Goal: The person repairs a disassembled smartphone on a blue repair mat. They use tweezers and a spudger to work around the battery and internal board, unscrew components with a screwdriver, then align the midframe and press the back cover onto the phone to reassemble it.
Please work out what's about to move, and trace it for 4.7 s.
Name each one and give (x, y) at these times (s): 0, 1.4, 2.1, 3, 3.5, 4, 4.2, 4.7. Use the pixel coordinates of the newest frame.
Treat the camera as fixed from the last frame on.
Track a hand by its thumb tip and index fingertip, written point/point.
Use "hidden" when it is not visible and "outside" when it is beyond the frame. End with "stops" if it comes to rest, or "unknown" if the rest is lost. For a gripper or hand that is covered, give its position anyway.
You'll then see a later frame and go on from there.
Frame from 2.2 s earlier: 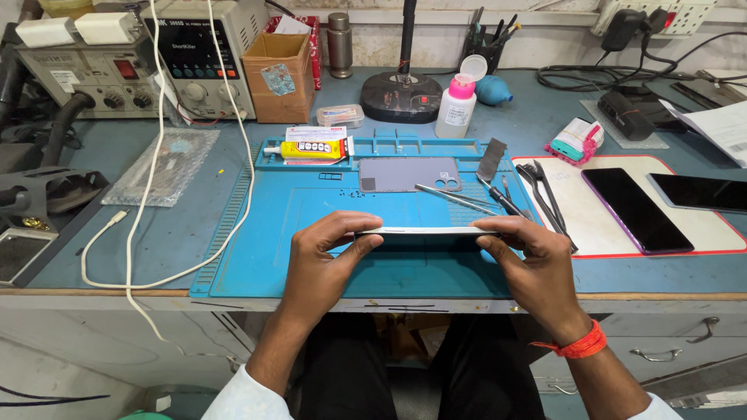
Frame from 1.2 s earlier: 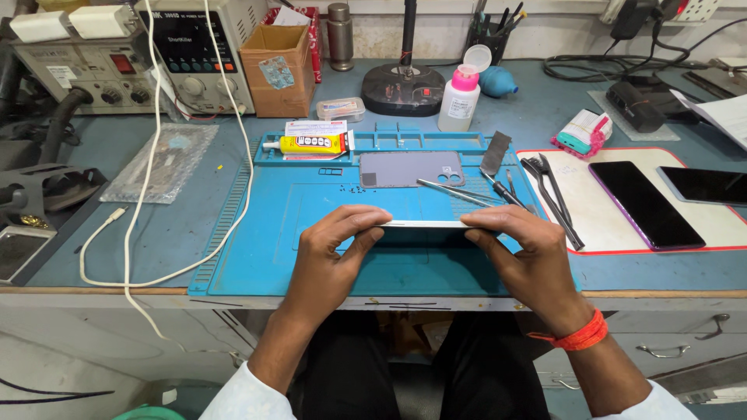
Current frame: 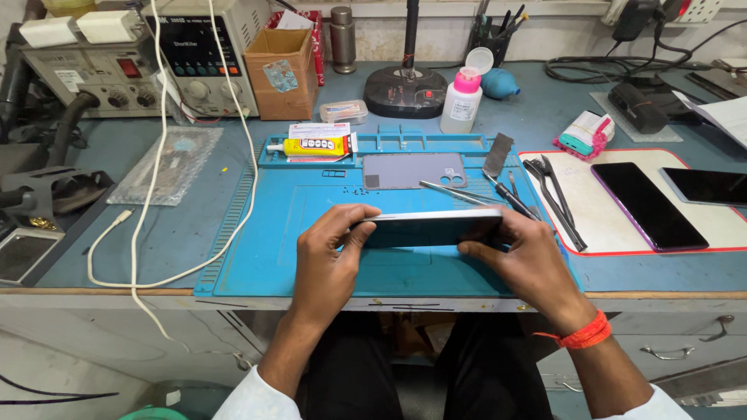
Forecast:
smartphone with back cover removed: (430, 224) (455, 225) (445, 216) (433, 238) (436, 236) (439, 236) (440, 237) (443, 248)
left hand: (374, 223)/(377, 210) (440, 235)/(438, 213) (378, 217)/(372, 190) (408, 240)/(407, 223) (391, 234)/(393, 220) (381, 241)/(381, 219) (385, 252)/(385, 229) (387, 266)/(393, 245)
right hand: (462, 248)/(465, 218) (478, 236)/(479, 209) (470, 237)/(473, 215) (456, 247)/(454, 218) (483, 239)/(480, 221) (474, 251)/(474, 217) (470, 257)/(470, 216) (467, 268)/(463, 245)

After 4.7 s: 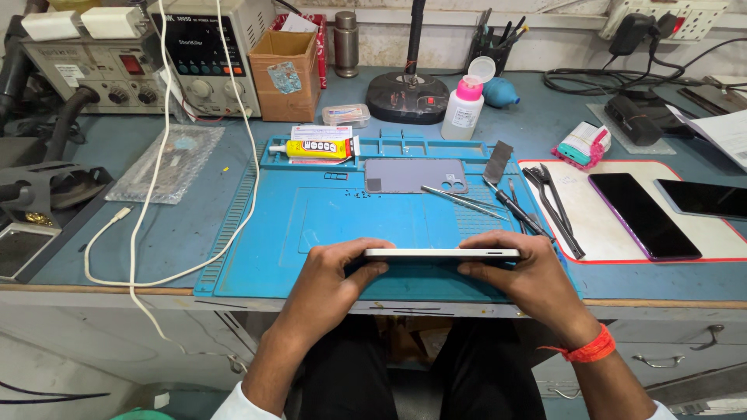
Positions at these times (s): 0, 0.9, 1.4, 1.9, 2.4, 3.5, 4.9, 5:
smartphone with back cover removed: (441, 253) (425, 251) (424, 251) (423, 249) (423, 250) (420, 235) (425, 247) (426, 245)
left hand: (385, 270)/(391, 248) (373, 275)/(393, 253) (374, 276)/(383, 262) (378, 273)/(377, 248) (374, 274)/(386, 260) (373, 250)/(355, 203) (400, 214)/(397, 216) (400, 214)/(398, 217)
right hand: (464, 274)/(460, 250) (472, 255)/(463, 227) (474, 255)/(475, 234) (479, 251)/(493, 243) (475, 253)/(490, 245) (471, 258)/(486, 195) (448, 296)/(466, 199) (444, 298)/(462, 204)

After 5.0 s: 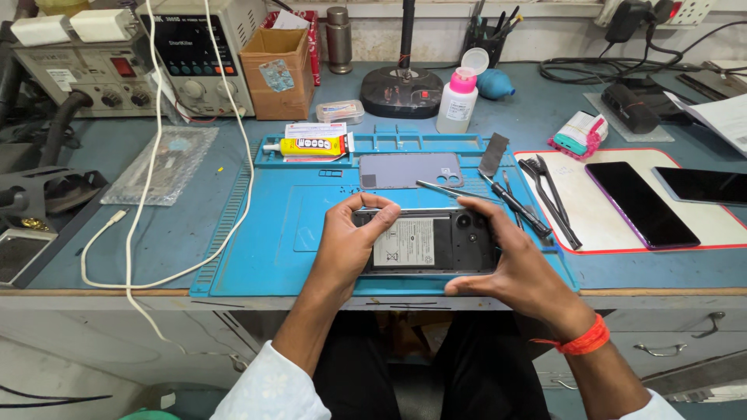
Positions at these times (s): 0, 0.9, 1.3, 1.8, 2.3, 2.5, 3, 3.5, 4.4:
left hand: (397, 210)/(396, 212) (408, 288)/(401, 207) stops
right hand: (444, 292)/(459, 198) (439, 283)/(455, 209) (438, 284)/(454, 208) (438, 284)/(452, 206) (438, 283)/(452, 205) (438, 283)/(453, 205) (438, 284)/(454, 201) (452, 260)/(467, 194) (479, 211)/(484, 238)

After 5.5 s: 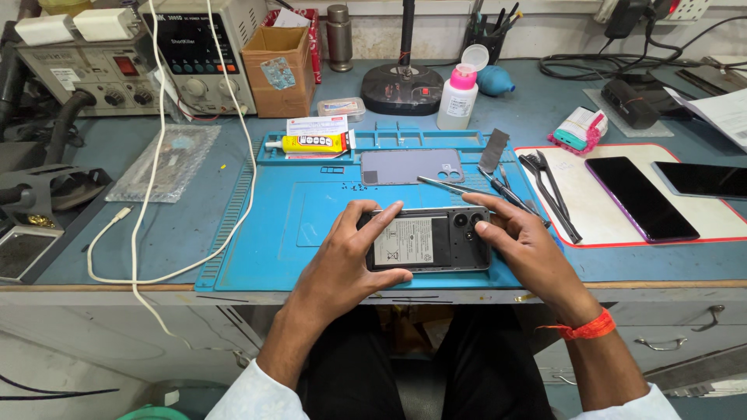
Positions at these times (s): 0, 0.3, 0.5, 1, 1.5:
right hand: (475, 227)/(462, 199) (466, 237)/(460, 208) stops

